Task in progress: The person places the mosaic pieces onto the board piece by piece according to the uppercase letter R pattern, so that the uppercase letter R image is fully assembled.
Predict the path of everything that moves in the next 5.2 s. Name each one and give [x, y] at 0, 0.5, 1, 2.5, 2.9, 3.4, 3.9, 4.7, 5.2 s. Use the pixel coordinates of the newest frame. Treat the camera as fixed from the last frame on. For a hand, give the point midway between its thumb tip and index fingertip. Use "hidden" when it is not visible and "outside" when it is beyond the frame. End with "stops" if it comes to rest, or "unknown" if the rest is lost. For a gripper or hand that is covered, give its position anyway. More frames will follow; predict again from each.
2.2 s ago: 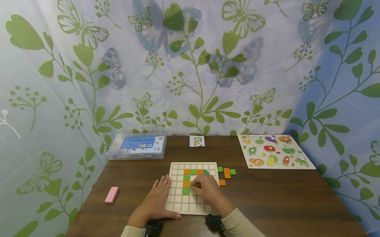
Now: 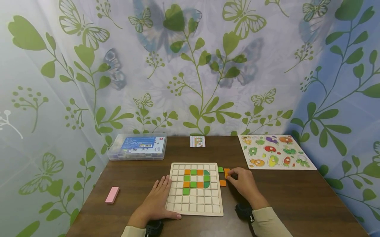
orange square mosaic tile: [227, 176] [227, 176] [228, 176] [228, 176] [228, 176] [227, 176] [224, 177] [204, 188] [190, 197]
right hand: [231, 177] [231, 178] [231, 178] [229, 180] [229, 181] [229, 181] [224, 181] [205, 191] [191, 200]

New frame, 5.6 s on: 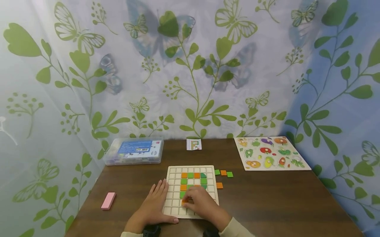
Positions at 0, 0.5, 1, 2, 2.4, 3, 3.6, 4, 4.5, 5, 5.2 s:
right hand: [185, 205] [185, 205] [185, 203] [183, 205] [184, 206] [190, 198] [214, 182] [227, 176] [231, 177] stops

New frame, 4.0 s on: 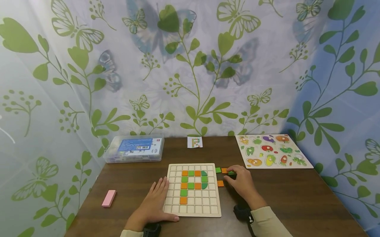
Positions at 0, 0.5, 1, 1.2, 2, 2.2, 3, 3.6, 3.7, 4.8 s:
green square mosaic tile: [231, 172] [231, 172] [231, 173] [231, 174] [230, 176] [226, 177] [201, 191] [183, 209] stops
right hand: [228, 175] [232, 176] [233, 175] [233, 177] [232, 178] [227, 180] [202, 194] [184, 212] stops

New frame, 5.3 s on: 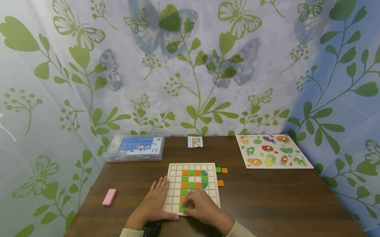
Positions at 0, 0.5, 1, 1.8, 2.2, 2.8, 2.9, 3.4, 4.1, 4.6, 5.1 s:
orange square mosaic tile: [224, 170] [224, 170] [224, 170] [225, 171] [225, 172] [226, 173] [226, 173] [225, 173] [215, 177] [206, 183] [196, 191]
right hand: [186, 209] [201, 186] [225, 171] [230, 173] [230, 176] [230, 177] [231, 177] [230, 177] [219, 181] [210, 186] [201, 193]

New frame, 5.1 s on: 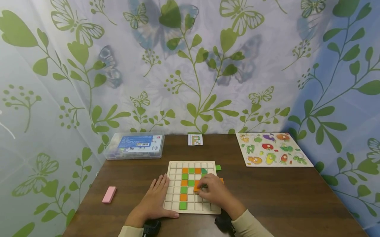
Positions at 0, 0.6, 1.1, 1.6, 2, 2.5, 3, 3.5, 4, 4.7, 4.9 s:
green square mosaic tile: [218, 167] [218, 167] [218, 167] [218, 167] [218, 167] [218, 167] [218, 167] [218, 169] [219, 171] [218, 172] [215, 175]
right hand: [201, 191] [196, 193] [195, 193] [194, 193] [194, 193] [203, 182] [220, 170] [220, 170] [220, 172] [220, 173] [216, 176]

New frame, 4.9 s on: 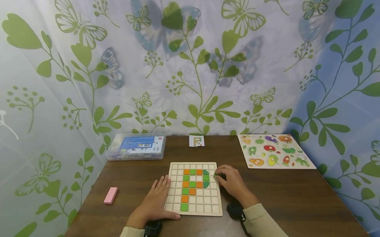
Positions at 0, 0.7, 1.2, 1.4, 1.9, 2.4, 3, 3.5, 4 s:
green square mosaic tile: [216, 176] [202, 193] [200, 199] stops
right hand: [218, 177] [203, 196] [201, 203] [201, 203] [201, 203] [200, 199] [207, 188] [217, 181] [223, 183]

